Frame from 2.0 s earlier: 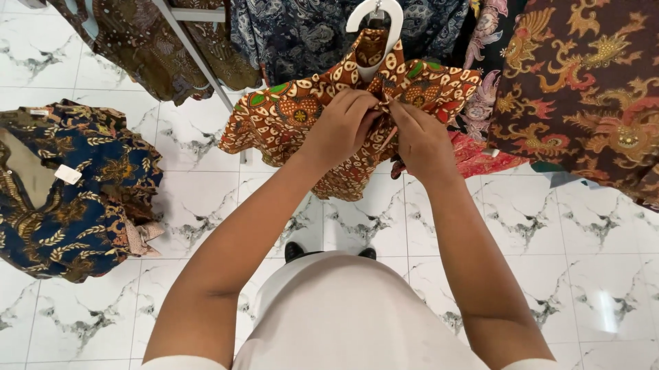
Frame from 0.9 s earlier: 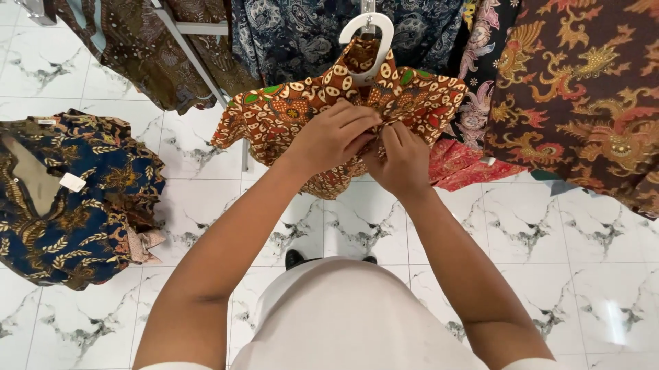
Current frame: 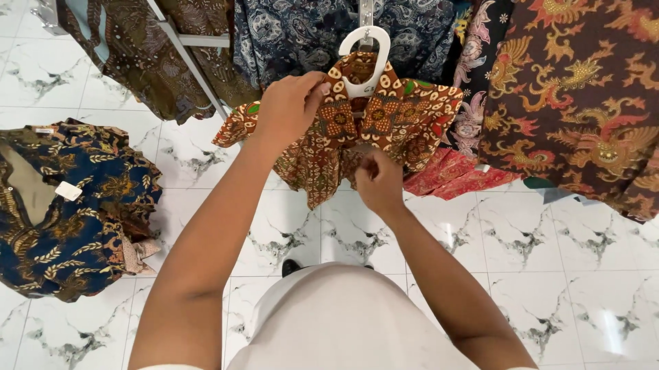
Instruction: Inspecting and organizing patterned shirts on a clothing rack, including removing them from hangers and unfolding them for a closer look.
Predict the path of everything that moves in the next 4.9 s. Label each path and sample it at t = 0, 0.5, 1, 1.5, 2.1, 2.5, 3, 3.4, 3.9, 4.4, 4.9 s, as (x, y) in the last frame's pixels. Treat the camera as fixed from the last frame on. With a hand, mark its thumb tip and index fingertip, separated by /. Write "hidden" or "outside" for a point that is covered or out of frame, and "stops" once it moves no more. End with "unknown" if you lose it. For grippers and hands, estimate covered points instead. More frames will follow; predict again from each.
brown floral batik shirt on white hanger: (345, 132) (339, 134) (336, 138) (337, 145) (338, 146) (343, 144) (322, 141) (318, 131) (328, 136) (330, 133) (339, 131)
left hand: (325, 87)/(328, 82) (310, 82)/(316, 88) (274, 102)/(258, 97) (240, 108)/(214, 103) (185, 144)/(164, 155) (193, 173)/(184, 179) (236, 234)/(226, 257) (258, 197)/(251, 185) (231, 171)/(232, 176) (220, 165)/(226, 184) (250, 183)/(241, 176)
right hand: (363, 170)/(359, 171) (381, 87)/(383, 83) (413, 115)/(437, 116) (443, 137)/(464, 156) (488, 153)/(500, 177) (477, 192)/(480, 208) (280, 201)/(270, 218) (285, 194)/(259, 211) (279, 210)/(269, 207) (288, 195)/(276, 196) (301, 182)/(297, 186)

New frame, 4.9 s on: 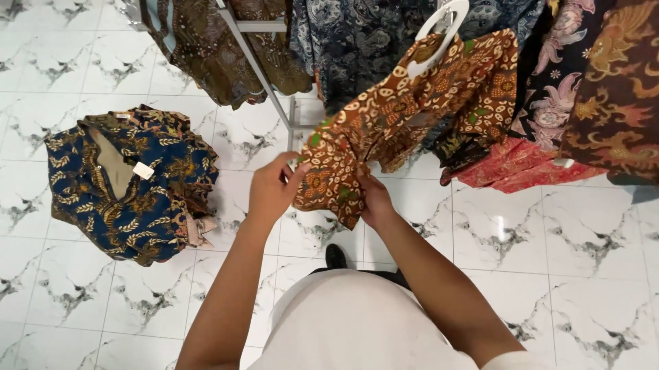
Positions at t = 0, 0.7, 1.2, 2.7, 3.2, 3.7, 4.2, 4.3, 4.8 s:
brown floral batik shirt on white hanger: (399, 115) (391, 116) (392, 121) (391, 117) (392, 113) (394, 113) (402, 109) (399, 108) (377, 116)
left hand: (308, 168)/(299, 160) (297, 169)/(287, 188) (302, 190)/(296, 187) (290, 223)/(271, 233) (305, 225)/(280, 234) (273, 185)/(249, 202) (292, 192)/(293, 208) (309, 211)/(314, 210) (397, 230)/(398, 226)
right hand: (356, 167)/(350, 172) (344, 187)/(339, 194) (349, 191)/(340, 197) (331, 239)/(337, 239) (344, 217)/(350, 222) (361, 209)/(362, 205) (516, 53)/(536, 50) (509, 51)/(534, 31) (502, 144)/(502, 148)

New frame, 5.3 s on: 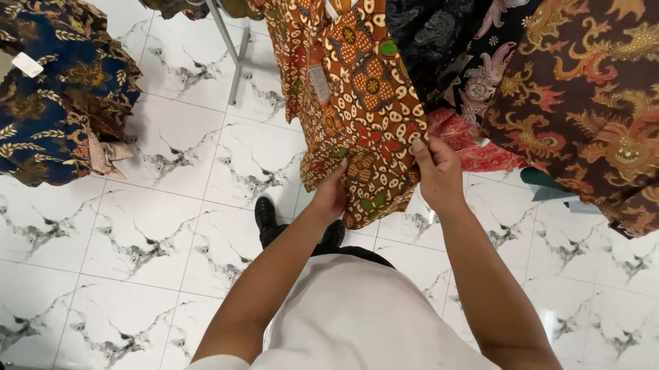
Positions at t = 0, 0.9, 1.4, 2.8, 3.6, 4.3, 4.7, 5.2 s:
brown floral batik shirt on white hanger: (352, 103) (357, 107) (354, 111) (369, 118) (354, 123) (355, 123) (360, 125) (374, 123)
left hand: (350, 149)/(353, 161) (322, 158)/(324, 165) (342, 173)/(328, 170) (344, 180)/(321, 165) (349, 198)/(310, 173) (345, 189)/(301, 169) (351, 198)/(302, 165) (349, 193)/(307, 150)
right hand: (415, 137)/(406, 153) (439, 151)/(440, 172) (433, 150)/(435, 167) (437, 155)/(433, 168) (409, 185)/(411, 196) (406, 192)/(412, 203) (421, 182)/(420, 190) (442, 173)/(447, 182)

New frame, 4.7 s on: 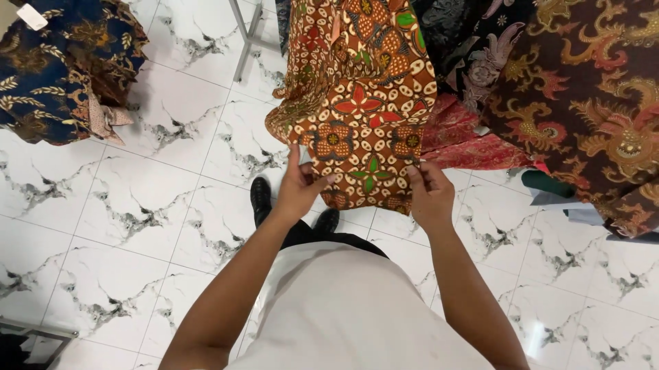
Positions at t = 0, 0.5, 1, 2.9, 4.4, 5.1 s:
brown floral batik shirt on white hanger: (355, 101) (369, 100) (352, 88) (385, 103) (333, 79) (327, 53)
left hand: (339, 176)/(293, 139) (337, 171)/(299, 123) (342, 178)/(301, 140) (273, 143)/(282, 146) (159, 74)/(166, 79) (155, 51)/(161, 56)
right hand: (412, 166)/(410, 174) (433, 157)/(438, 168) (389, 177)/(389, 189) (409, 201)/(388, 185) (463, 178)/(456, 178) (453, 163)/(446, 180)

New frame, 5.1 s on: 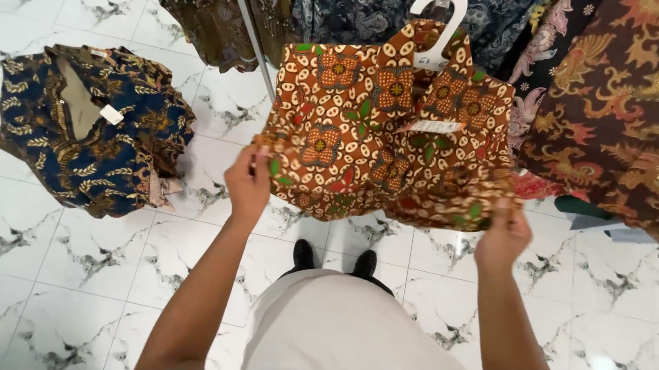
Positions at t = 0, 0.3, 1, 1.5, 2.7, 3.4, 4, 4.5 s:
brown floral batik shirt on white hanger: (389, 134) (386, 140) (378, 143) (378, 138) (374, 155) (382, 150) (364, 157) (370, 146)
left hand: (264, 153)/(265, 154) (254, 157)/(260, 161) (243, 153)/(247, 155) (244, 140)/(243, 145) (267, 191)/(265, 194) (247, 155)/(251, 172) (259, 191)/(252, 199) (253, 159)/(256, 177)
right hand: (504, 206)/(500, 222) (511, 208)/(502, 214) (507, 219)/(499, 223) (506, 210)/(495, 219) (435, 241)/(443, 237) (479, 228)/(472, 235) (414, 247)/(416, 265) (460, 240)/(448, 249)

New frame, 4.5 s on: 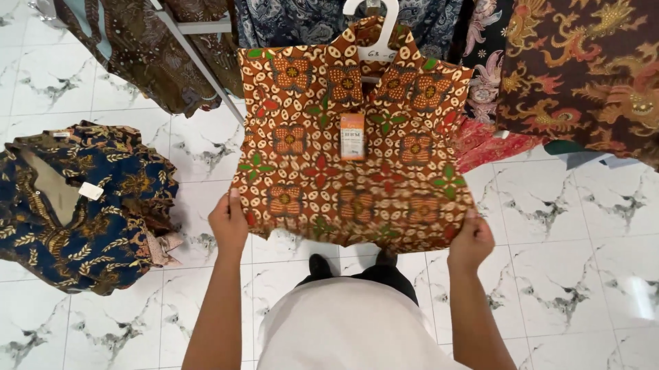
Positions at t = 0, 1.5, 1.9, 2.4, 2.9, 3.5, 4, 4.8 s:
brown floral batik shirt on white hanger: (352, 146) (350, 150) (355, 146) (349, 166) (347, 158) (353, 158) (346, 151) (350, 128)
left hand: (241, 192)/(249, 207) (232, 192)/(232, 216) (229, 182)/(231, 209) (266, 257)/(257, 252) (254, 246)/(256, 249) (236, 206)/(243, 211) (230, 206)/(236, 224) (285, 219)/(279, 215)
right hand: (467, 213)/(458, 225) (468, 212)/(457, 231) (497, 209)/(486, 230) (409, 271)/(426, 270) (427, 262)/(427, 267) (475, 219)/(475, 226) (466, 218)/(465, 225) (410, 208)/(421, 209)

